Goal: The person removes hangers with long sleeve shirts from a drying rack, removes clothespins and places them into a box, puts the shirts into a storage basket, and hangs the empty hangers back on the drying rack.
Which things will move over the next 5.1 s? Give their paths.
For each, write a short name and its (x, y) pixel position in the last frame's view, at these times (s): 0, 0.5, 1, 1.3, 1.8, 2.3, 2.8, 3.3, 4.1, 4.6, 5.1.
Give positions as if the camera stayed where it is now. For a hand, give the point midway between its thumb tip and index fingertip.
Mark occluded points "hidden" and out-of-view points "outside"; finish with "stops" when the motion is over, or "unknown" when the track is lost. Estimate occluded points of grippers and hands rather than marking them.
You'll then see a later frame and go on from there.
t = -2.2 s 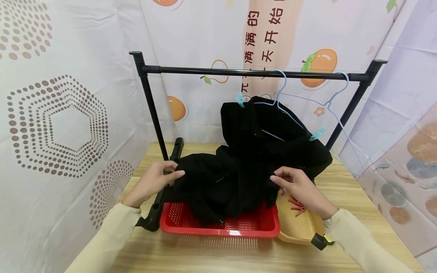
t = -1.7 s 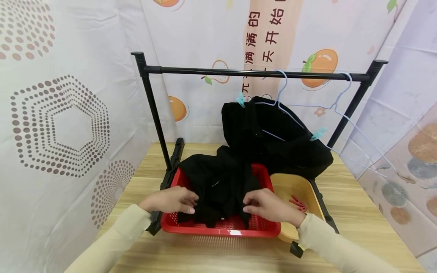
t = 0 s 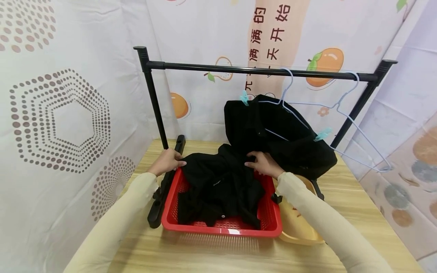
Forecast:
black long sleeve shirt: (220, 186) (220, 185) (220, 180) (221, 186) (219, 189) (219, 189) (219, 189) (220, 189) (220, 186) (223, 191) (223, 200)
left hand: (182, 163) (179, 158) (179, 149) (185, 174) (186, 202) (190, 201) (182, 167) (180, 166) (178, 158) (185, 177) (186, 210)
right hand: (245, 161) (247, 159) (253, 154) (253, 174) (259, 206) (255, 205) (250, 172) (244, 166) (245, 160) (257, 182) (264, 219)

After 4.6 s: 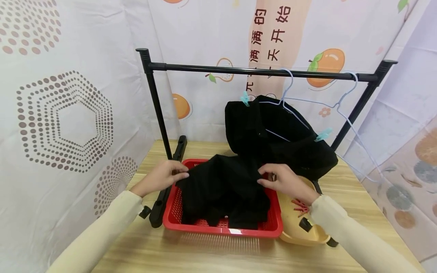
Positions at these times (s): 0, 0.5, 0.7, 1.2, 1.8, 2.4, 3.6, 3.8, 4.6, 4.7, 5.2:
black long sleeve shirt: (224, 191) (224, 200) stops
left hand: (186, 176) (187, 209) (186, 214) (185, 217) (185, 218) (187, 217) (169, 194) (168, 197) stops
right hand: (258, 181) (264, 219) (266, 224) (257, 220) (257, 227) (256, 222) (269, 204) (270, 205) (275, 201) (276, 199) (292, 181)

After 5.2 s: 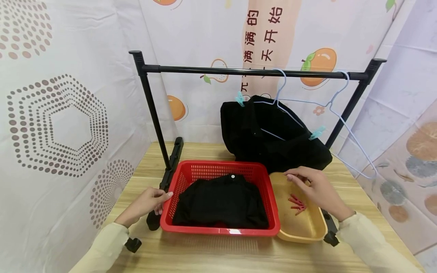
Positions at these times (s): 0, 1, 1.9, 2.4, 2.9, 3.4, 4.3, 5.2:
black long sleeve shirt: (273, 139) (273, 139) (271, 138) (272, 138) (276, 132) (265, 138) (229, 137) (224, 152)
light blue wire hanger: (277, 105) (277, 105) (275, 104) (276, 101) (281, 94) (265, 101) (224, 103) (218, 122)
teal clothespin: (317, 133) (317, 133) (312, 137) (316, 134) (326, 129) (315, 134) (278, 130) (279, 145)
teal clothespin: (240, 99) (240, 99) (240, 96) (244, 96) (245, 89) (227, 98) (183, 102) (167, 127)
right hand: (288, 179) (327, 151) (316, 154) (323, 150) (334, 144) (322, 150) (286, 147) (288, 160)

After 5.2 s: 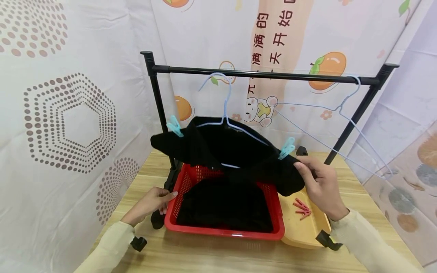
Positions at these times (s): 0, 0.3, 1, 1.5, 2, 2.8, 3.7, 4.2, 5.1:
black long sleeve shirt: (230, 153) (230, 168) (227, 188) stops
light blue wire hanger: (225, 124) (228, 140) (225, 169) (225, 178) (225, 181) (228, 174) (224, 176) (224, 181) (224, 180)
teal clothespin: (287, 149) (287, 162) (277, 183) (274, 189) (273, 192) (275, 187) (271, 188) (271, 193) (273, 194)
teal clothespin: (175, 127) (177, 146) (180, 178) (183, 189) (186, 190) (188, 182) (184, 188) stops
right hand: (295, 164) (295, 178) (287, 196) (281, 203) (280, 206) (283, 202) (278, 197) (267, 192) (273, 194)

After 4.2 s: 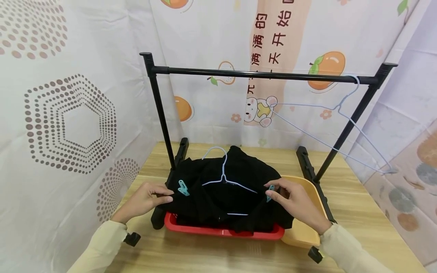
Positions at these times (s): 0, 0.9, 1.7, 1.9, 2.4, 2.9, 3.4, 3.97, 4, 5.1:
teal clothespin: (270, 193) (272, 193) (276, 189) (277, 185) (278, 181) (284, 182) (291, 184) (300, 189) (300, 189) (308, 196)
right hand: (266, 191) (272, 194) (280, 186) (281, 183) (282, 181) (286, 182) (294, 184) (302, 188) (303, 188) (304, 199)

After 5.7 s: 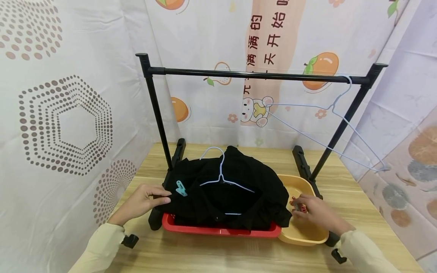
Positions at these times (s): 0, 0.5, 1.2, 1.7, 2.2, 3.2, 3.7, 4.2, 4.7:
teal clothespin: (300, 208) (298, 220) (297, 224) (297, 224) (297, 224) (297, 224) (297, 224) (297, 224) hidden
right hand: (293, 211) (290, 226) (292, 217) (293, 203) (293, 193) (283, 183) (268, 184) (247, 183) (220, 179)

